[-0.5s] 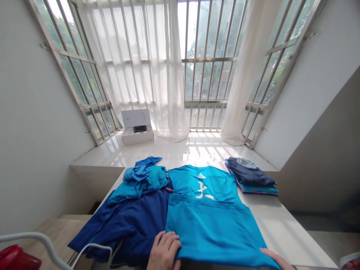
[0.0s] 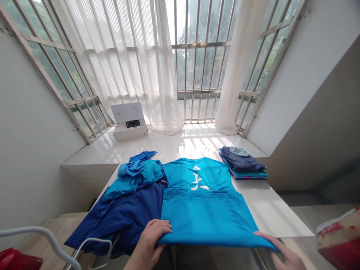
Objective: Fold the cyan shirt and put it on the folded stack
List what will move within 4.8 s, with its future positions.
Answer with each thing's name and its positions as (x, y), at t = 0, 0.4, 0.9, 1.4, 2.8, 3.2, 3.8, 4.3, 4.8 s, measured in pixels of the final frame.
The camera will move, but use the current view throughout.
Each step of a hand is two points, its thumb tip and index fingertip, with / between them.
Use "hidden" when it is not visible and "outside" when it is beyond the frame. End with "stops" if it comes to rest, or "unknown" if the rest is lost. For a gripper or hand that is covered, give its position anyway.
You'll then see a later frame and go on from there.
cyan shirt with white print: (204, 201) (206, 220) (206, 200) (204, 199) (200, 187) (204, 180) (202, 178) stops
left hand: (165, 238)/(173, 235) (164, 246)/(166, 247) (173, 178)/(172, 180) (170, 175)/(168, 177) (199, 199)/(202, 188) (210, 203)/(207, 187) (200, 202)/(204, 194) (194, 216)/(195, 206) (194, 197)/(197, 197)

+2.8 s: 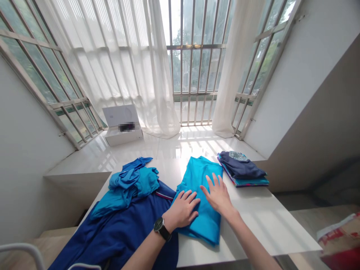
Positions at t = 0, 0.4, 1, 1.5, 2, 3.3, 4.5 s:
cyan shirt with white print: (200, 197) (203, 189) (201, 187) (200, 186) (201, 187) (202, 182) (201, 184)
left hand: (200, 212)/(202, 199) (211, 215)/(207, 196) (201, 215)/(204, 206) (194, 232)/(195, 220) (194, 209)/(197, 208) (205, 225)/(201, 218) (197, 225)/(205, 223)
right hand: (201, 185)/(207, 175) (205, 192)/(203, 179) (217, 222)/(216, 208) (220, 217)/(219, 207) (217, 227)/(219, 213) (205, 220)/(205, 220) (216, 224)/(210, 218)

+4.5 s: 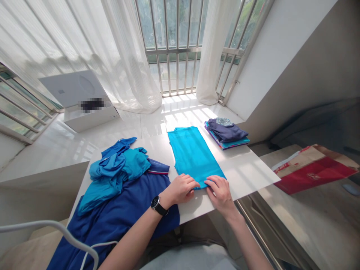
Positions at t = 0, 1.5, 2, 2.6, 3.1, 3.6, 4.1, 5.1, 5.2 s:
cyan shirt with white print: (193, 155) (197, 161) (204, 162) (216, 171) (220, 180) (211, 191) (197, 191) (192, 160) (194, 161)
left hand: (193, 190)/(199, 188) (206, 209)/(210, 187) (203, 194)/(201, 178) (196, 182)/(192, 172) (197, 186)/(198, 174) (195, 190)/(187, 193) (184, 199)/(180, 198) (200, 198)/(201, 184) (197, 197)/(201, 188)
right hand: (209, 186)/(204, 183) (226, 181)/(225, 181) (204, 192)/(207, 179) (237, 188)/(233, 185) (239, 177)/(246, 170) (229, 175)/(236, 166) (200, 162)/(202, 150) (215, 182)/(211, 180) (215, 193)/(211, 190)

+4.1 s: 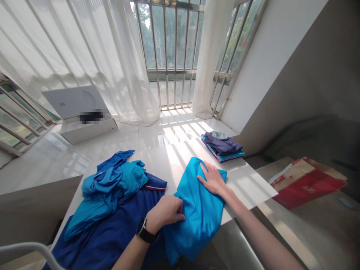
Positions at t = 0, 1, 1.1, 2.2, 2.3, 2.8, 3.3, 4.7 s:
cyan shirt with white print: (197, 208) (191, 174) stops
left hand: (184, 218)/(179, 216) (200, 215)/(201, 200) (197, 214)/(201, 204) (180, 210)/(183, 209) (181, 210)/(184, 209) (189, 213)/(184, 209) (197, 209)/(194, 206) (200, 220)/(203, 203)
right hand: (199, 175)/(200, 163) (214, 197)/(211, 195) (215, 210)/(211, 206) (187, 209)/(185, 210) (187, 209)/(186, 212) (198, 210)/(197, 209) (215, 220)/(212, 218) (204, 216)/(201, 209)

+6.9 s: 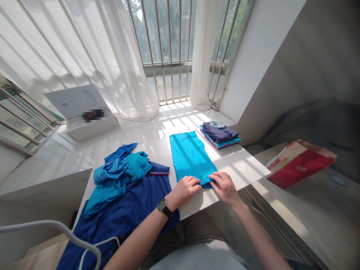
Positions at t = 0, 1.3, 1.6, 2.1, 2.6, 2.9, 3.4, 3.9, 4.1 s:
left hand: (199, 188)/(201, 189) (200, 173)/(199, 174) (200, 173)/(199, 173) (202, 182)/(203, 181) (200, 188)/(203, 184) (188, 190)/(192, 188) (181, 192)/(185, 188) (185, 187)/(186, 188) (185, 186)/(186, 188)
right hand: (212, 181)/(208, 177) (209, 183)/(207, 180) (206, 182)/(205, 184) (211, 181)/(213, 177) (216, 183)/(212, 182) (222, 186)/(217, 185) (192, 191)/(188, 189) stops

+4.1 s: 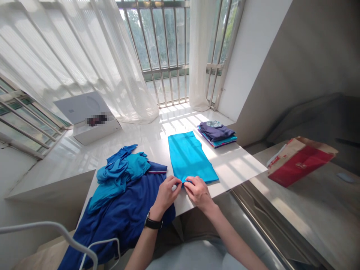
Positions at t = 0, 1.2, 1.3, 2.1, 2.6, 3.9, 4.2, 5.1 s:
cyan shirt with white print: (190, 158) (190, 158) (191, 161) (193, 170) (192, 167) (193, 168) (198, 169) (194, 182)
left hand: (181, 183)/(182, 185) (192, 190)/(192, 176) (195, 199)/(196, 183) (189, 197)/(191, 196) (184, 179)/(181, 180) (209, 197)/(203, 187) (195, 181)/(193, 170) (192, 199)/(191, 192)
right hand: (186, 186)/(184, 186) (204, 182)/(203, 179) (205, 187)/(203, 180) (222, 194)/(212, 189) (214, 177)/(215, 183) (209, 177)/(207, 172) (211, 186)/(214, 172) (213, 178)/(213, 168)

